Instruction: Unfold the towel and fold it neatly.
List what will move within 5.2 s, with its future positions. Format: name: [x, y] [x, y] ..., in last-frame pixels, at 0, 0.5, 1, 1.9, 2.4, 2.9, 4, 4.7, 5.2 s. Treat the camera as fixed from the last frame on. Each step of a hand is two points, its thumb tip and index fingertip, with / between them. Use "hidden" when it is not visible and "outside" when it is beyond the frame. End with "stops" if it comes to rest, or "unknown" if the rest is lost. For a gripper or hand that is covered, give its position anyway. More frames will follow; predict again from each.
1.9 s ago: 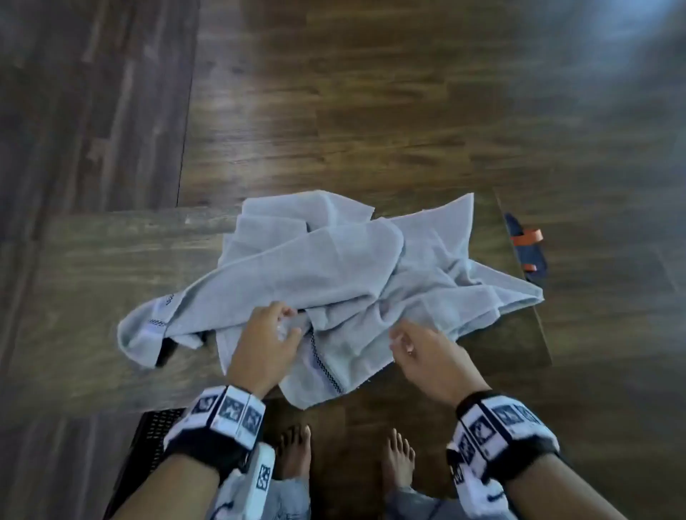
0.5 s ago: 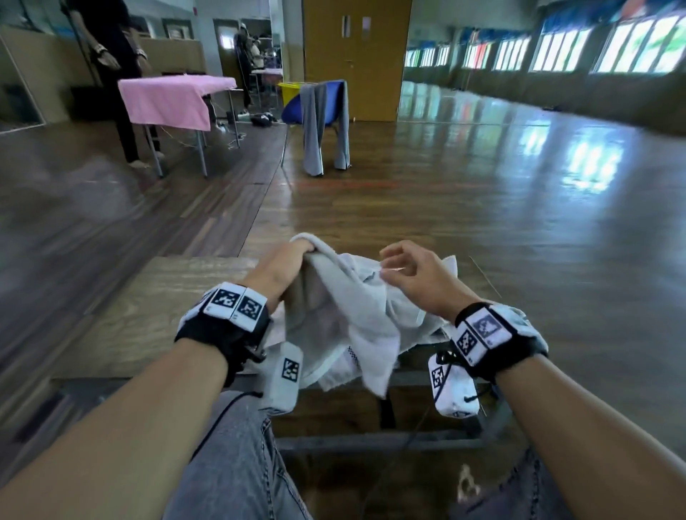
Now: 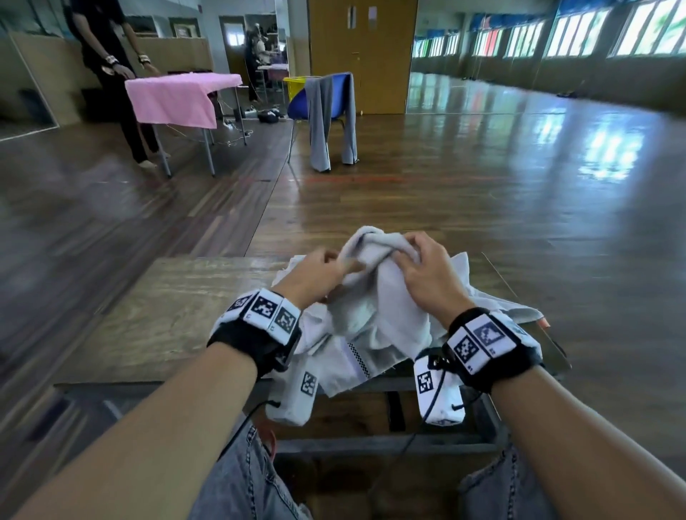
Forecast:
grey towel with checkered stripe: [375, 284] [351, 299] [392, 318] [360, 294] [359, 353] [367, 362] [360, 200] [360, 248] [367, 260]
left hand: [365, 262]/[351, 263] [343, 245]/[352, 266] [386, 327]/[388, 244] [287, 246]/[290, 237] [323, 338]/[293, 330] [361, 352]/[356, 355] [311, 185]/[312, 185] [315, 240]/[314, 243] [307, 251]/[302, 256]
right hand: [397, 252]/[395, 249] [338, 329]/[358, 276] [402, 307]/[394, 308] [449, 260]/[438, 257] [418, 314]/[425, 331] [382, 338]/[393, 351] [412, 188]/[397, 192] [410, 246]/[408, 257] [426, 262]/[429, 275]

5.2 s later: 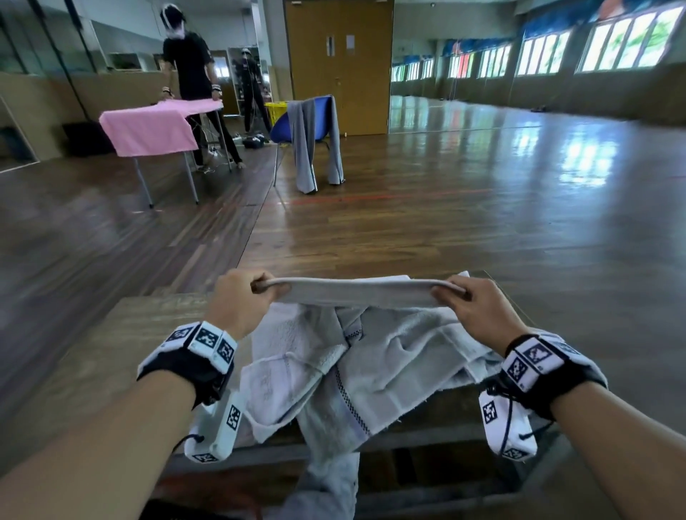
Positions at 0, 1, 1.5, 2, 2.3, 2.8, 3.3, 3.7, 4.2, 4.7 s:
grey towel with checkered stripe: [359, 293] [373, 360] [371, 341] [370, 334] [368, 315] [381, 338] [390, 345] [394, 345] [409, 347] [415, 348]
left hand: [287, 286]/[281, 293] [302, 324]/[290, 337] [320, 281]/[311, 288] [325, 283]/[308, 292] [316, 279]/[301, 296] [378, 312]/[376, 309] [414, 314]/[396, 326] [411, 315]/[404, 321] [423, 315]/[415, 317] [423, 321]/[421, 317]
right hand: [430, 291]/[435, 306] [434, 308]/[439, 324] [405, 281]/[413, 283] [408, 284]/[411, 282] [415, 281]/[419, 277] [415, 352]/[420, 348] [404, 343]/[410, 341] [410, 337]/[412, 333] [420, 323]/[435, 317] [428, 318]/[437, 309]

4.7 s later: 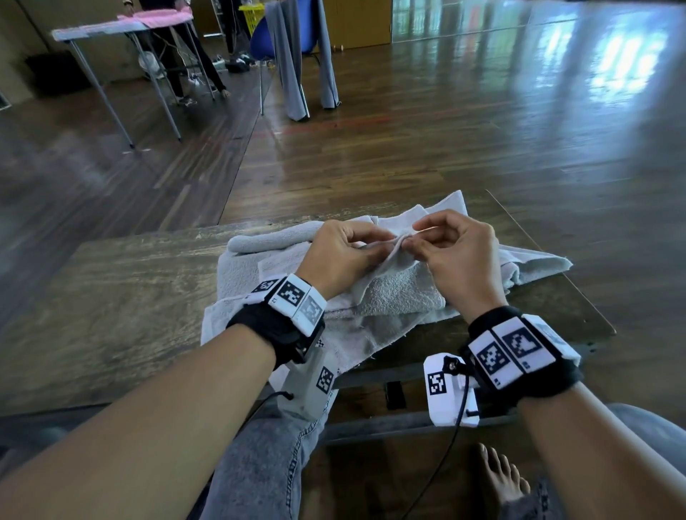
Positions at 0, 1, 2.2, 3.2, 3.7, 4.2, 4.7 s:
grey towel with checkered stripe: [386, 279] [383, 272] [319, 200] [334, 302] [341, 288] [336, 291] [329, 194]
left hand: [395, 246]/[395, 242] [382, 249]/[365, 252] [186, 115]/[187, 94] [240, 283]/[235, 292] [269, 271]/[265, 278] [250, 281]/[253, 269] [220, 183]/[223, 168]
right hand: [403, 243]/[413, 231] [402, 230]/[401, 220] [446, 83]/[454, 77] [432, 264]/[435, 262] [411, 249]/[412, 247] [413, 258]/[410, 254] [445, 186]/[440, 167]

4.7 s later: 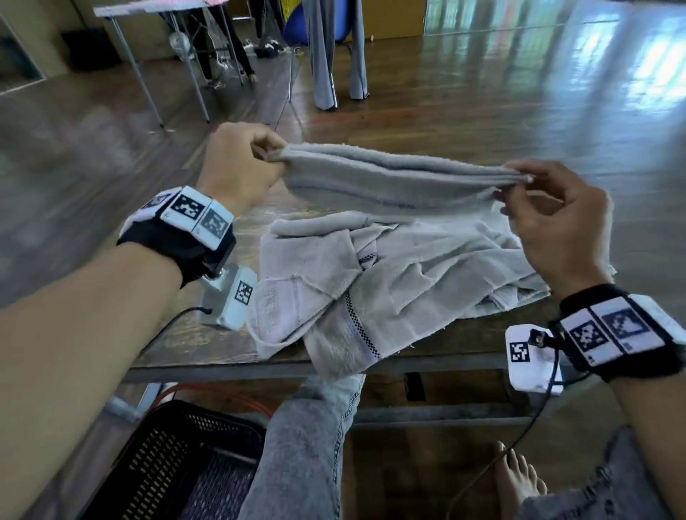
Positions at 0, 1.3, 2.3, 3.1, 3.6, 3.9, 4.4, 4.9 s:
grey towel with checkered stripe: [391, 182] [384, 265] [381, 266] [380, 269] [376, 268] [376, 266] [378, 266] [390, 256]
left hand: [285, 165]/[289, 150] [299, 273]/[292, 265] [394, 272]/[387, 244] [344, 269]/[334, 244] [337, 270]/[327, 245] [338, 272]/[327, 246] [313, 277]/[296, 281] [350, 225]/[335, 224]
right hand: [510, 182]/[509, 163] [477, 271]/[478, 274] [393, 285]/[393, 245] [392, 283]/[431, 241] [386, 281]/[445, 237] [366, 283]/[400, 227] [358, 288]/[378, 245] [394, 263]/[397, 244]

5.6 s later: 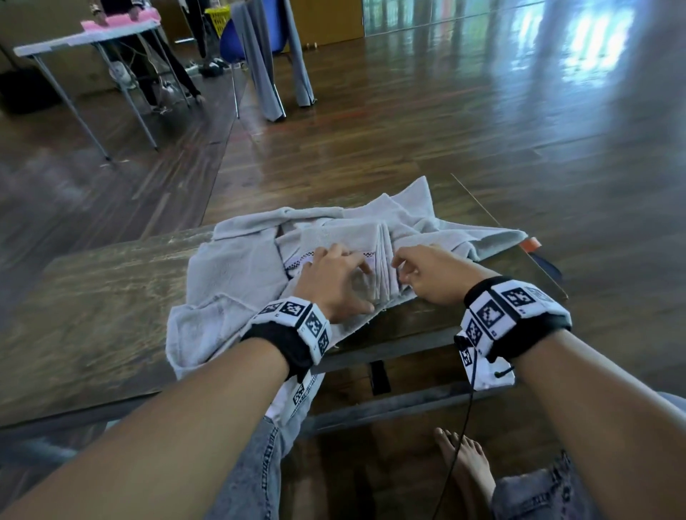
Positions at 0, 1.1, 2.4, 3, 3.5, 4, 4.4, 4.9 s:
left hand: [376, 308]/[370, 275] [396, 288]/[393, 284] [390, 284]/[387, 276] [341, 266]/[362, 267] [347, 265]/[339, 235] [332, 260]/[319, 236] [325, 260]/[310, 236] [333, 247]/[317, 257]
right hand: [408, 274]/[394, 266] [403, 276]/[400, 288] [407, 256]/[400, 258] [375, 283]/[351, 244] [336, 260]/[344, 232] [352, 253]/[366, 225] stops

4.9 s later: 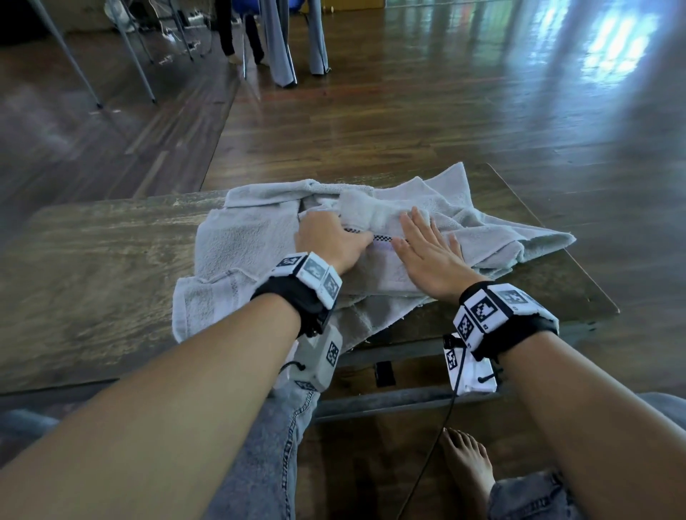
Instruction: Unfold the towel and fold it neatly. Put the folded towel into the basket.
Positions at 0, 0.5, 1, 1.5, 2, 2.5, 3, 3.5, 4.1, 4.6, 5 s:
grey towel with checkered stripe: [379, 241] [344, 220] outside outside outside outside outside hidden hidden hidden hidden
grey towel with checkered stripe: [381, 311] [381, 311] [381, 311] [381, 311] [381, 311] [381, 311] [381, 311] [381, 311] [360, 260] [384, 238] [394, 219]
left hand: [371, 230]/[350, 239] [326, 206]/[319, 211] outside outside outside outside outside [46, 367]/[50, 373] [332, 308]/[315, 293] [333, 204]/[329, 207] [335, 164]/[340, 171]
right hand: [394, 238]/[403, 212] [365, 201]/[412, 193] [63, 298]/[82, 230] outside outside outside outside [21, 375]/[32, 372] [354, 289]/[354, 280] [362, 275]/[386, 278] [388, 238]/[399, 241]

